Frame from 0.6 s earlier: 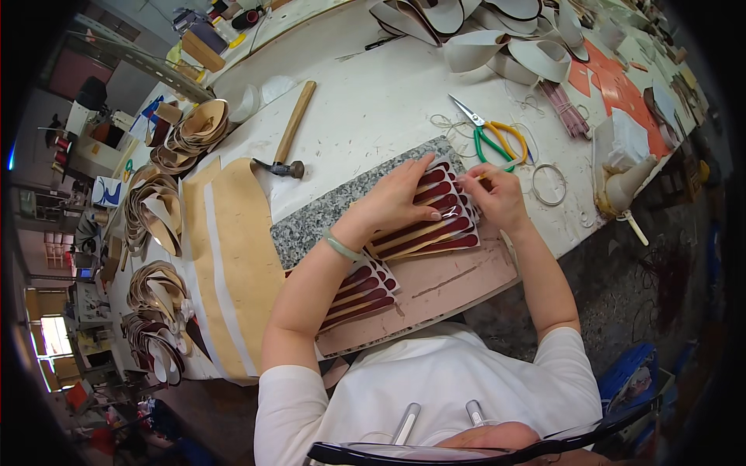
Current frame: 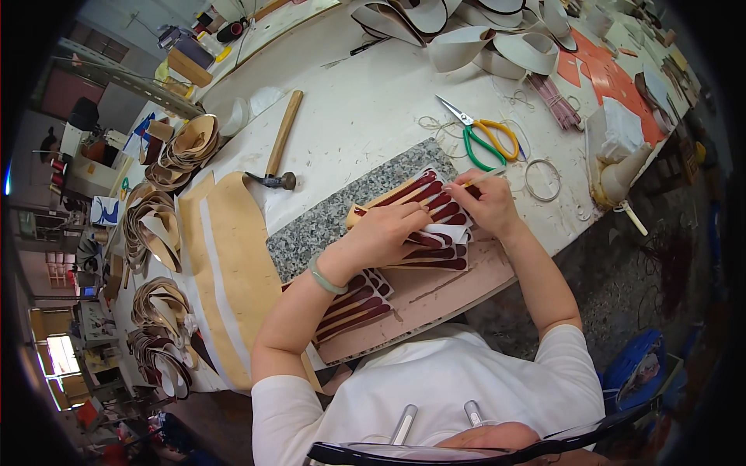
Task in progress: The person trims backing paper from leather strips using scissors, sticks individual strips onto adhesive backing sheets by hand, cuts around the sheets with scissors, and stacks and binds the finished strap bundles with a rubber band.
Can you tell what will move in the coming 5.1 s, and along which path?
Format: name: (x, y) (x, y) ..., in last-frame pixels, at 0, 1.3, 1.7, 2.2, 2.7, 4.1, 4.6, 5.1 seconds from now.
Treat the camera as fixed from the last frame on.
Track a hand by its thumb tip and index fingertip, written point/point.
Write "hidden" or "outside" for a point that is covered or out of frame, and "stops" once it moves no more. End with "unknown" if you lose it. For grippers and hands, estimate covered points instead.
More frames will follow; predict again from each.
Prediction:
thin backing paper strip: (481, 178) (410, 280) (413, 265) (399, 257) (426, 267) (503, 190) (493, 184) hidden
left hand: (414, 249)/(427, 227) (358, 302)/(345, 265) (357, 308)/(348, 291) (359, 307)/(350, 292) (350, 318)/(340, 301) (469, 184)/(468, 174) (472, 187)/(469, 176) (402, 166)/(397, 143)
right hand: (450, 190)/(456, 187) (380, 282)/(379, 277) (384, 271)/(384, 265) (372, 265)/(375, 261) (395, 274)/(396, 266) (490, 186)/(490, 188) (486, 182)/(485, 184) (469, 172)/(488, 176)

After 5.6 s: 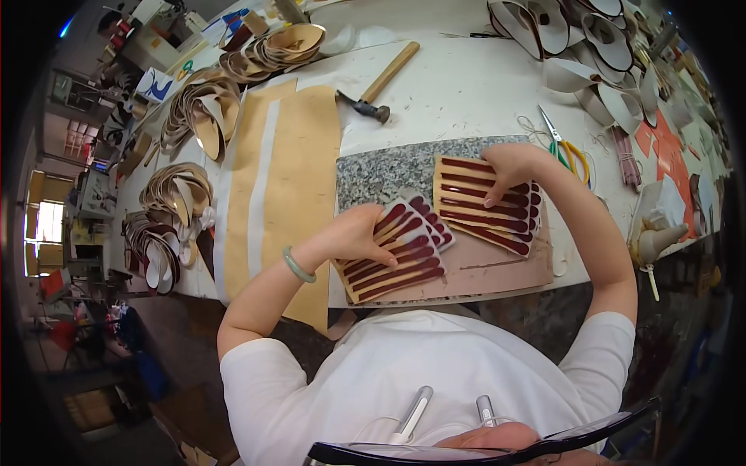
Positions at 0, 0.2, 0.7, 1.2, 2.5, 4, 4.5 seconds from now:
stack of maroon and tan strap sheets: (486, 200) (496, 206) (469, 199) (460, 231) (503, 161) (417, 9) outside
stack of maroon and tan strap sheets: (393, 250) (390, 233) (431, 174) (448, 204) (528, 181) (421, 27) outside
left hand: (393, 269)/(392, 222) (386, 244)/(379, 213) (453, 249)/(446, 178) (451, 240)/(455, 198) (494, 192)/(507, 147) (438, 135)/(425, 129) (457, 139)/(438, 123)
right hand: (494, 208)/(489, 169) (511, 214)/(505, 181) (461, 220)/(509, 150) (455, 259)/(486, 179) (566, 166)/(558, 166) (433, 11)/(432, 15) (398, 61)/(382, 40)

